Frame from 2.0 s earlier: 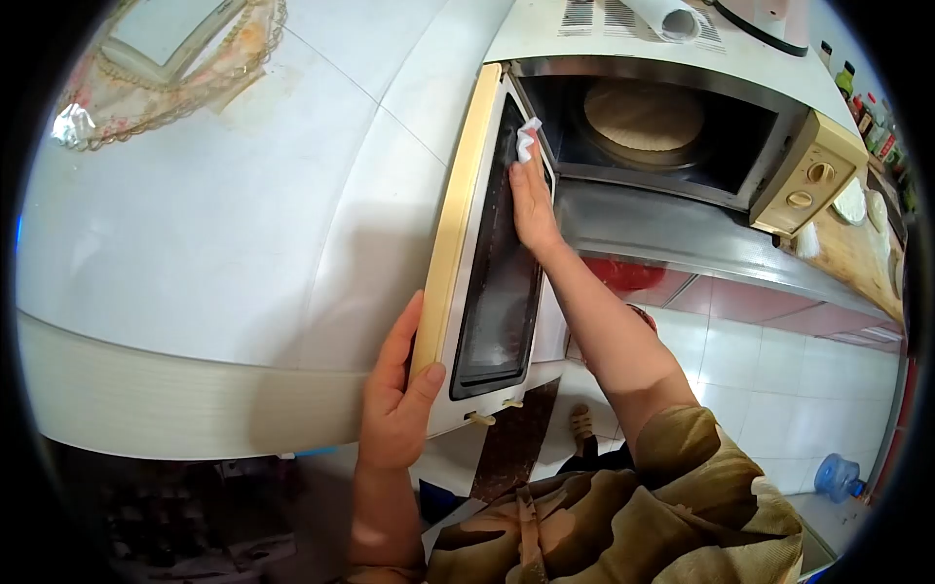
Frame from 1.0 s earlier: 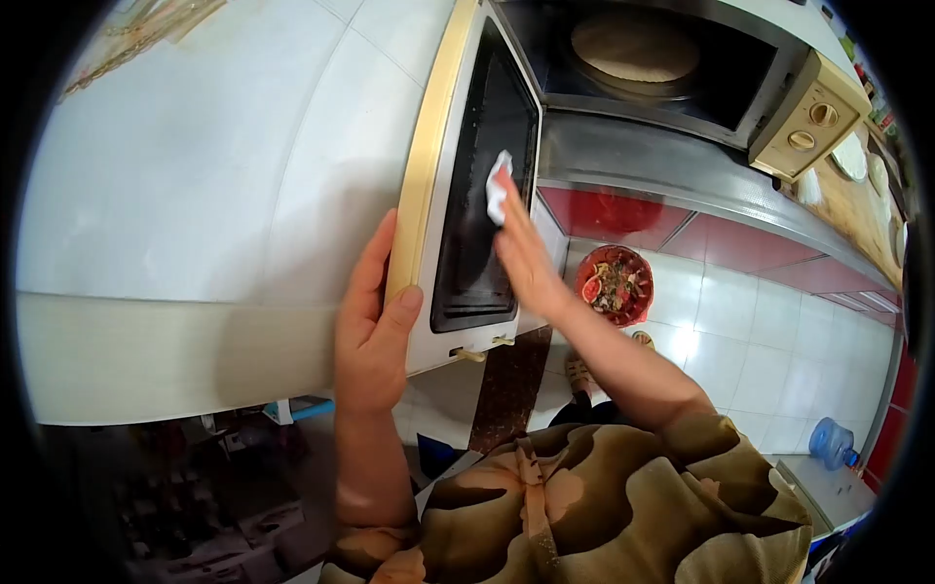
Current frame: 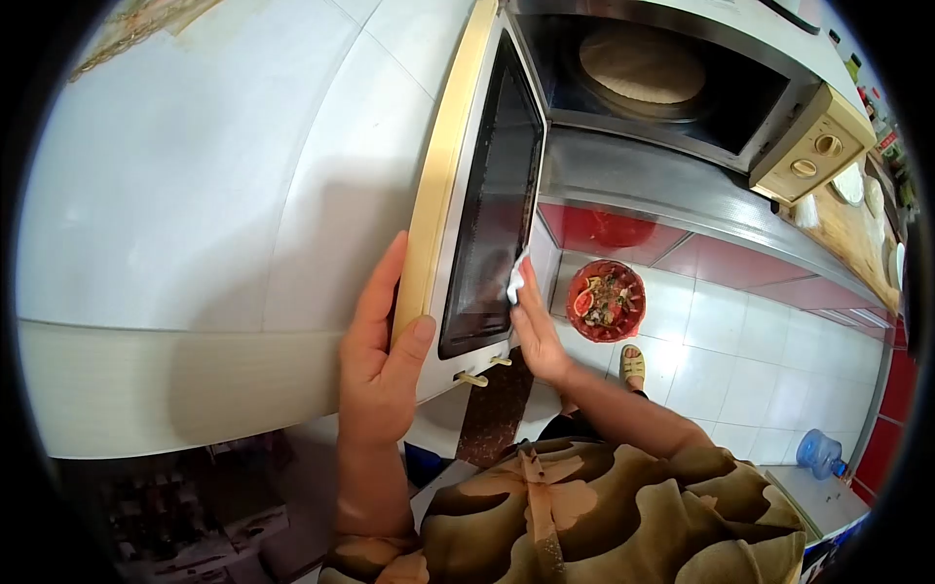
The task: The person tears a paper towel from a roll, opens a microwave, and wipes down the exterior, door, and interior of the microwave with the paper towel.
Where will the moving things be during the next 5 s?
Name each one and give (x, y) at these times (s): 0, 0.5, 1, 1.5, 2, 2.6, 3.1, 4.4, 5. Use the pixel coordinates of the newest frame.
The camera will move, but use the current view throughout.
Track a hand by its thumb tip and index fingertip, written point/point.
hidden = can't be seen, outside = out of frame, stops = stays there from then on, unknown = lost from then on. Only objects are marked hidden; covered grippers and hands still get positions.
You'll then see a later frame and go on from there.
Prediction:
white paper towel: (517, 277) (518, 277) (561, 313) (638, 351) (664, 323) (695, 311) (725, 337) (685, 325) (671, 311)
left hand: (427, 316)/(401, 241) (430, 319)/(408, 243) (428, 315)/(408, 241) (627, 375)/(619, 305) (607, 306)/(609, 298) (609, 295)/(623, 290) (706, 353)/(705, 298) (658, 323)/(656, 298) (667, 328)/(668, 306)
right hand: (515, 310)/(524, 266) (517, 306)/(520, 271) (576, 301)/(553, 286) (660, 349)/(624, 302) (704, 322)/(697, 300) (749, 305)/(744, 296) (752, 305)/(739, 299) (722, 311)/(714, 298) (684, 347)/(681, 300)

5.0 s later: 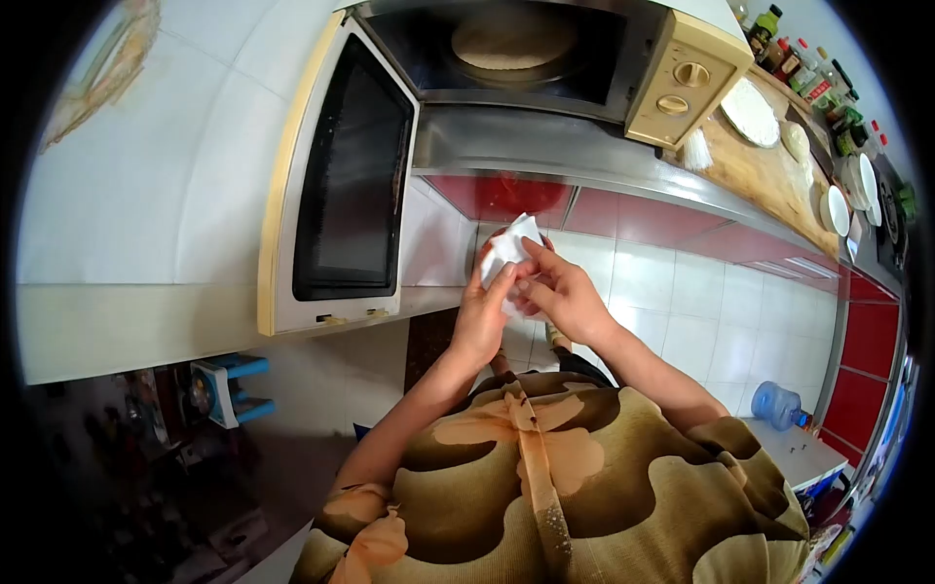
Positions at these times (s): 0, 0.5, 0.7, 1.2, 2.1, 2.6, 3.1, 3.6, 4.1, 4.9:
white paper towel: (510, 251) (516, 250) (518, 259) (530, 262) (549, 269) (557, 275) (570, 275) (566, 277) (567, 282) (566, 290)
left hand: (504, 266)/(512, 248) (496, 260)/(512, 245) (491, 262)/(512, 248) (490, 268)/(506, 249) (519, 276)/(520, 269) (492, 282)/(494, 274) (525, 281)/(526, 270) (507, 288)/(510, 285) (496, 293)/(499, 294) (506, 285)/(513, 266)
right hand: (523, 282)/(524, 241) (527, 283)/(531, 249) (542, 262)/(537, 255) (575, 233)/(553, 224) (579, 239)/(543, 234) (603, 243)/(569, 236) (604, 240)/(569, 233) (610, 243)/(576, 237) (621, 250)/(597, 244) (621, 249)/(596, 245)

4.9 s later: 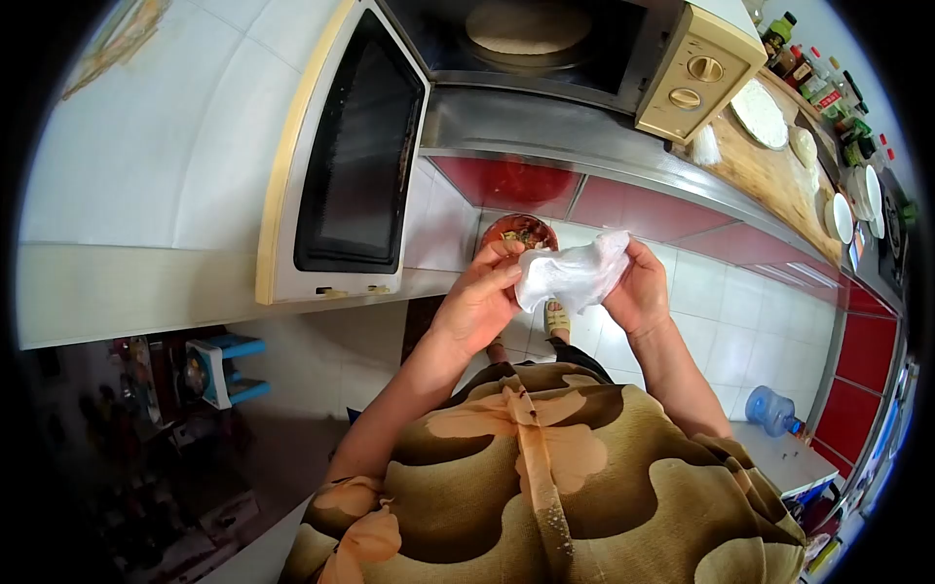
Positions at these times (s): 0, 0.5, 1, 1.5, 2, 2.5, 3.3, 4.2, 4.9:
white paper towel: (573, 273) (571, 263) (557, 281) (569, 273) (591, 271) (605, 245) (606, 269) (726, 262) (810, 269)
left hand: (513, 263)/(521, 246) (520, 273)/(518, 219) (544, 281)/(539, 232) (544, 281)/(550, 252) (528, 255)/(552, 244) (511, 237)/(513, 237) (536, 262)/(534, 230) (730, 272)/(729, 267) (812, 272)/(809, 266)
right hand: (629, 236)/(604, 230) (636, 233)/(606, 223) (567, 274)/(556, 247) (579, 273)/(585, 243) (612, 264)/(616, 242) (654, 229)/(651, 223) (655, 248)/(651, 248) (846, 328)/(858, 316) (855, 292)/(860, 267)

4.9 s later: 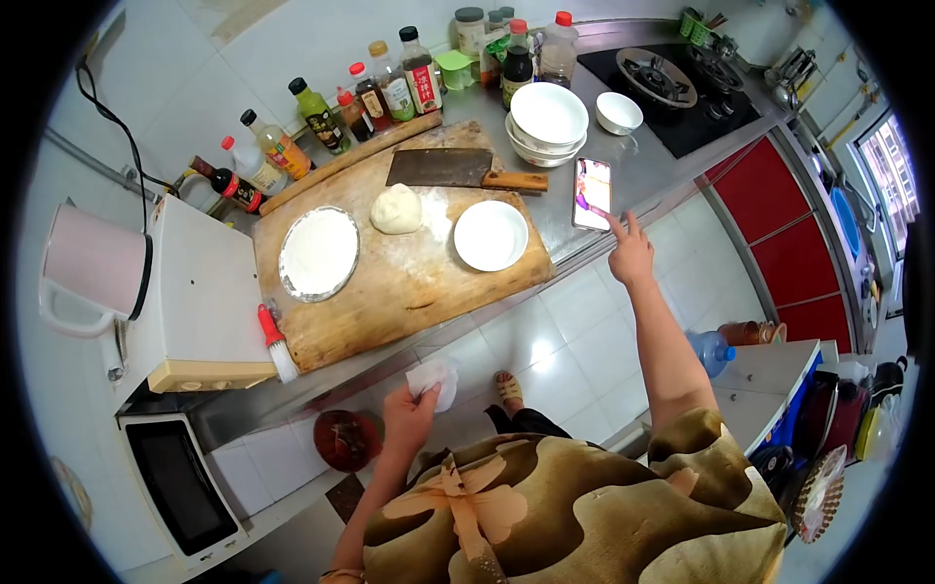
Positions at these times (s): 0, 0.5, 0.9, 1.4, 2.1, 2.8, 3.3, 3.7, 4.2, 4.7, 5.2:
white paper towel: (434, 383) (437, 384) (442, 380) (444, 383) (448, 396) (361, 497) (306, 497) (283, 496) (255, 500) (261, 537) (204, 500)
left hand: (435, 387)/(436, 377) (432, 384)/(432, 375) (442, 384)/(444, 372) (444, 388)/(444, 375) (445, 401)/(450, 393) (355, 495)/(355, 479) (297, 506)/(307, 492) (270, 501)/(275, 477) (243, 497)/(239, 491) (251, 537)/(245, 525) (174, 566)/(160, 558)
right hand: (622, 253)/(609, 216) (631, 241)/(624, 207) (629, 243)/(615, 214) (633, 236)/(627, 205) (522, 344)/(514, 327) (354, 483)/(342, 482) (307, 479)/(297, 472) (288, 494)/(268, 478) (279, 508)/(273, 500) (269, 541)/(266, 527) (207, 505)/(205, 496)

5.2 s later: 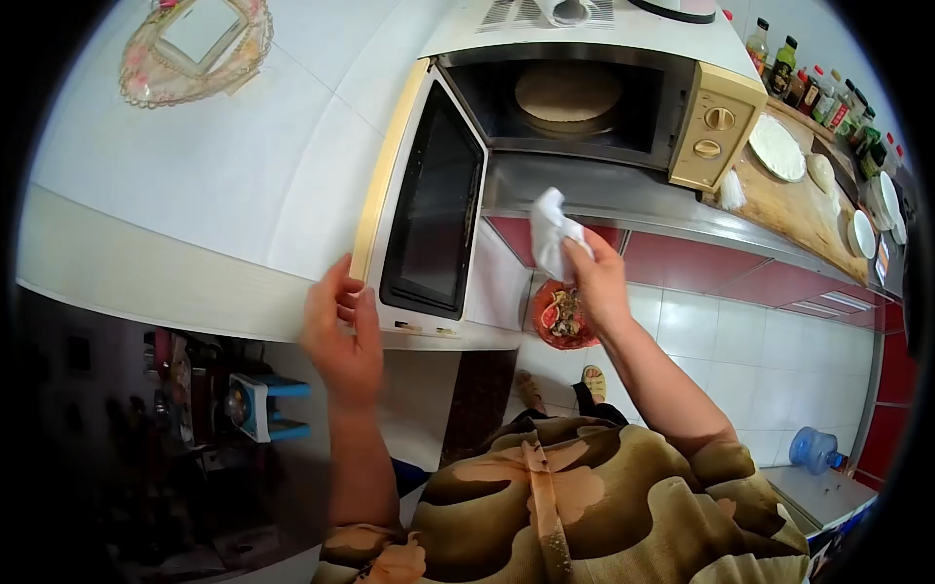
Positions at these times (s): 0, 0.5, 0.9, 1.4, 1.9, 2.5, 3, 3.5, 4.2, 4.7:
white paper towel: (554, 234) (410, 190) (411, 221) (423, 165) (450, 109) (459, 122) (459, 134) (404, 201) (443, 186) (439, 208)
left hand: (362, 293)/(342, 256) (368, 252)/(366, 213) (377, 257)/(370, 219) (381, 249)/(386, 215) (388, 256)/(385, 223) (385, 258)/(386, 225) (387, 258)/(387, 224) (371, 249)/(364, 212) (363, 246)/(366, 212) (359, 248)/(364, 215)
right hand: (565, 242)/(557, 231) (401, 190)/(408, 187) (404, 227)/(408, 221) (414, 173)/(424, 164) (445, 110)/(452, 117) (455, 121)/(460, 124) (455, 132)/(461, 140) (397, 210)/(400, 211) (437, 184)/(443, 190) (432, 207)/(437, 210)

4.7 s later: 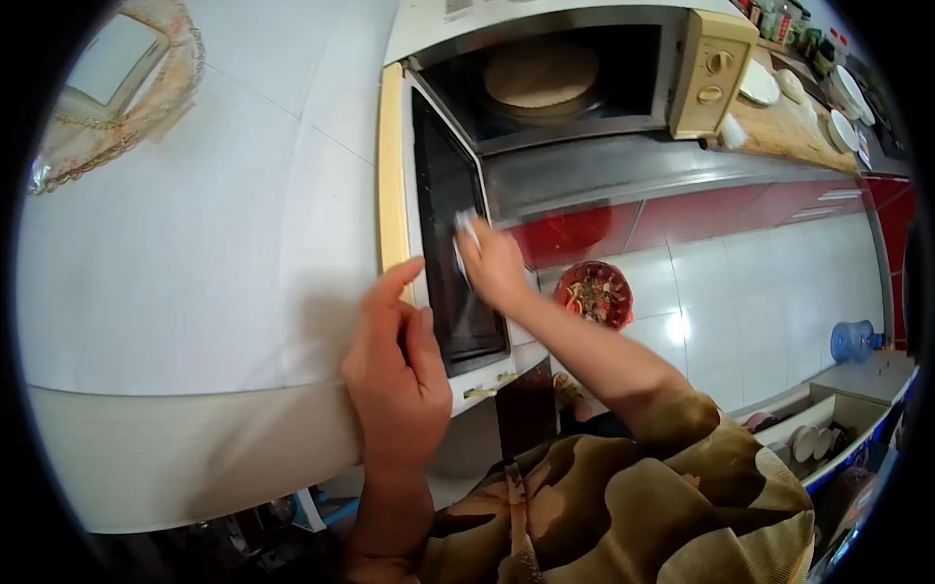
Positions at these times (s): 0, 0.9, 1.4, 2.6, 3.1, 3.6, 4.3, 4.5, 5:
white paper towel: (465, 234) (449, 137) (474, 190) (436, 180) (416, 117) (404, 93) (415, 106) (448, 329) (450, 378)
microwave door: (446, 241) (432, 204) (476, 203) (447, 232) (429, 217) (419, 209) (472, 215) (475, 196) (467, 204)
left hand: (417, 315)/(414, 266) (415, 310)/(411, 265) (415, 307)/(411, 263) (419, 319)/(410, 272) (402, 312)/(386, 267) (406, 311)/(389, 272) (403, 310)/(400, 269) (401, 312)/(397, 266) (374, 331)/(363, 297)
right hand: (458, 235)/(462, 237) (445, 133)/(450, 137) (470, 198)/(479, 199) (433, 197)/(439, 181) (412, 127)/(424, 124) (398, 107)/(407, 101) (412, 114)/(425, 109) (448, 353)/(441, 329) (456, 392)/(451, 370)

